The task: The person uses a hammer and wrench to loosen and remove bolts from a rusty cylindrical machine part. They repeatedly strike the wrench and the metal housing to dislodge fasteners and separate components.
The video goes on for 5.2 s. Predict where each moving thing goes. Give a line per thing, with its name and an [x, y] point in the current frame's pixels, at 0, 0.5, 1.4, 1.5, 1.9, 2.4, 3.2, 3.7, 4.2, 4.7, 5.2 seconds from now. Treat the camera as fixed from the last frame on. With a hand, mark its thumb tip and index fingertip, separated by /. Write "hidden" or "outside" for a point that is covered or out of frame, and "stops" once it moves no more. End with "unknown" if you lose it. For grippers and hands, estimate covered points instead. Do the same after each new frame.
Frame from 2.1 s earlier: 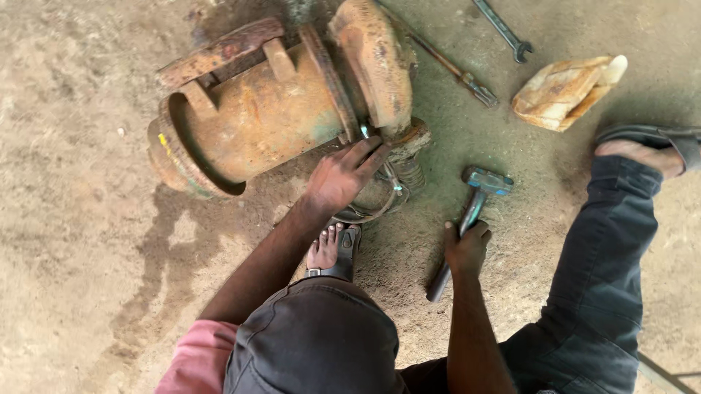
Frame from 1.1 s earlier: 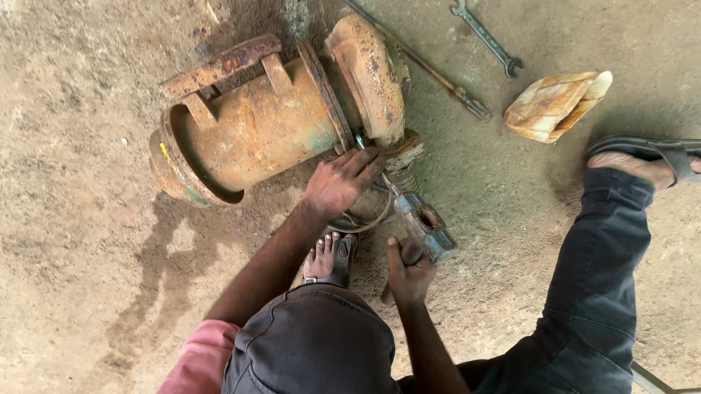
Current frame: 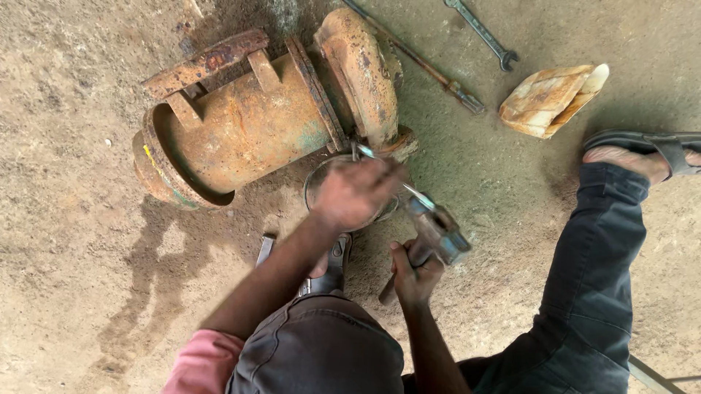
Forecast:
sledgehammer with blue-marked head: [426, 243] [424, 243] [434, 252] [417, 240] [418, 237] [414, 238] [444, 234] [424, 232] [442, 250] [459, 248] [436, 244]
small shiny open-end wrench: [399, 181] [381, 163] [378, 163] [377, 163] [378, 160] [373, 159] [372, 166] [370, 167] [378, 163] [382, 162] [382, 159]
left hand: [383, 174]/[405, 166] [359, 172]/[387, 155] [364, 169]/[380, 148] [364, 170]/[379, 148] [360, 171]/[377, 146] [357, 171]/[378, 147] [350, 178]/[377, 151] [363, 177]/[384, 159] [358, 175]/[381, 151] [363, 171]/[382, 147] [362, 167]/[382, 146]
right hand: [396, 244]/[398, 261] [397, 246]/[398, 261] [398, 246]/[400, 260] [391, 246]/[392, 260] [389, 248]/[391, 252] [387, 246]/[388, 257] [421, 241]/[432, 242] [406, 245]/[418, 249] [418, 250]/[422, 257] [422, 250]/[425, 255] [407, 248]/[413, 250]

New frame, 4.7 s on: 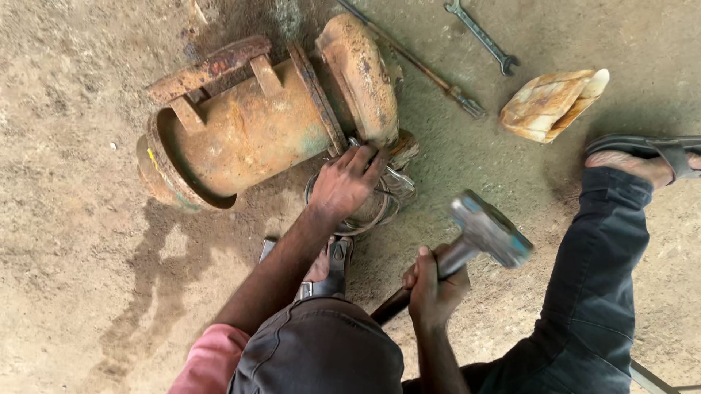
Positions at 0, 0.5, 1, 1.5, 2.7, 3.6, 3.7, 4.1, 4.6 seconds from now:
sledgehammer with blue-marked head: [460, 252] [436, 247] [456, 247] [459, 252] [436, 240] [454, 220] [452, 218] [451, 217] [440, 226]
small shiny open-end wrench: [383, 165] [383, 163] [382, 164] [380, 164] [370, 172] [318, 184] stops
flat steel chisel: [267, 248] [267, 248] [267, 248] [267, 248] [267, 248] [267, 248] [267, 248] [263, 254] [286, 242]
left hand: [364, 174]/[383, 150] [363, 170]/[383, 149] [362, 170]/[380, 145] [360, 175]/[379, 148] [354, 182]/[381, 157] [255, 210]/[266, 186] [232, 221]/[236, 201] [271, 261]/[252, 247] [287, 234]/[295, 230]
right hand: [423, 253]/[426, 258] [408, 251]/[414, 253] [421, 250]/[426, 253] [419, 250]/[422, 254] [409, 246]/[416, 250] [437, 236]/[464, 219] [432, 235]/[460, 215] [430, 239]/[453, 216] [422, 243]/[453, 222]

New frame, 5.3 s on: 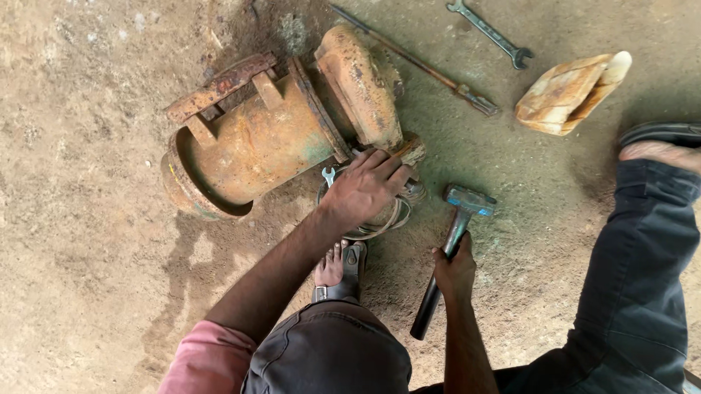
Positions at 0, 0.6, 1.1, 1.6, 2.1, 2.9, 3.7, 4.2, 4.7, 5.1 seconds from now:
sledgehammer with blue-marked head: [455, 235] [458, 236] [480, 245] [461, 245] [498, 243] [692, 349] [482, 238] [670, 325] [518, 247] [494, 241]
flat steel chisel: [389, 175] [391, 169] [390, 165] [382, 176] [391, 167] [394, 159] [397, 164] [394, 162] [400, 181] [395, 166]
left hand: [388, 177]/[404, 170] [407, 179]/[409, 160] [397, 171]/[402, 155] [388, 172]/[396, 160] [395, 165]/[401, 157] [392, 156]/[397, 152] [398, 152]/[404, 155] [397, 152]/[396, 149] [385, 162]/[403, 152] [404, 161]/[405, 155]
right hand: [435, 250]/[458, 232] [441, 247]/[460, 228] [453, 247]/[461, 247] [424, 254]/[434, 247] [464, 261]/[468, 256] [632, 310]/[614, 295] [447, 254]/[456, 253] [636, 333]/[628, 314] [470, 251]/[476, 268] [460, 256]/[470, 254]

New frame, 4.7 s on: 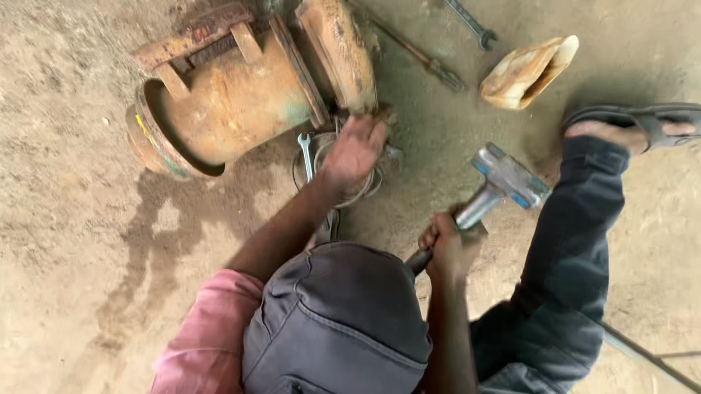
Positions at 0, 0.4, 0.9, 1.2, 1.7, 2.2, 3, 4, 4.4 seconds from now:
sledgehammer with blue-marked head: [478, 208] [458, 205] [621, 279] [412, 200] [456, 206] [491, 214] [466, 211] [416, 204] [446, 210]
flat steel chisel: [375, 144] [369, 133] [364, 128] [367, 128] [370, 140] [368, 130] [366, 138] [364, 136] [357, 162]
left hand: [360, 126]/[378, 116] [378, 129]/[379, 123] [366, 123]/[368, 126] [366, 126]/[368, 115] [376, 140]/[379, 130] [371, 128]/[374, 122] [378, 140]/[376, 128] [368, 131]/[372, 116] [366, 165]/[371, 151]
right hand: [436, 214]/[441, 228] [426, 220]/[435, 218] [602, 287]/[591, 263] [410, 204]/[420, 210] [421, 222]/[430, 219] [459, 223]/[464, 222] [431, 218]/[439, 218] [409, 205]/[414, 216] [424, 215]/[428, 220]

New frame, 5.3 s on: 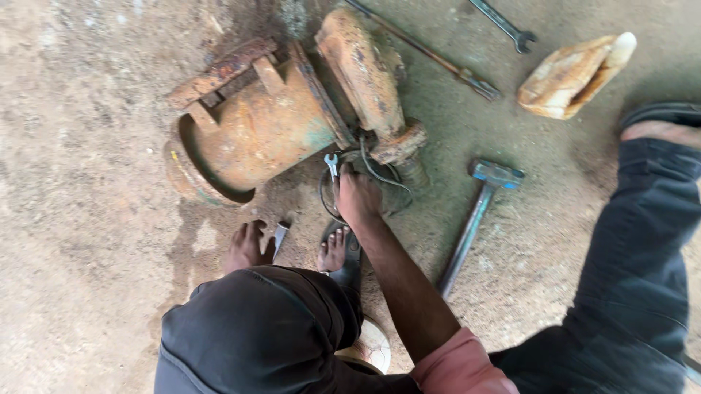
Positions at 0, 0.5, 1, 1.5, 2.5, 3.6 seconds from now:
small shiny open-end wrench: [335, 177] [344, 187] [389, 144] [367, 139] [369, 150] [405, 156]
left hand: [273, 236]/[264, 219] [187, 156]/[172, 147] [288, 115]/[270, 90] [294, 117]/[278, 95] [288, 116]/[273, 98] [285, 116]/[271, 100]
right hand: [332, 182]/[344, 177] [342, 176]/[349, 170] [390, 149]/[396, 139] [383, 137]/[384, 137] [370, 155]/[375, 148] [398, 165]/[404, 162]

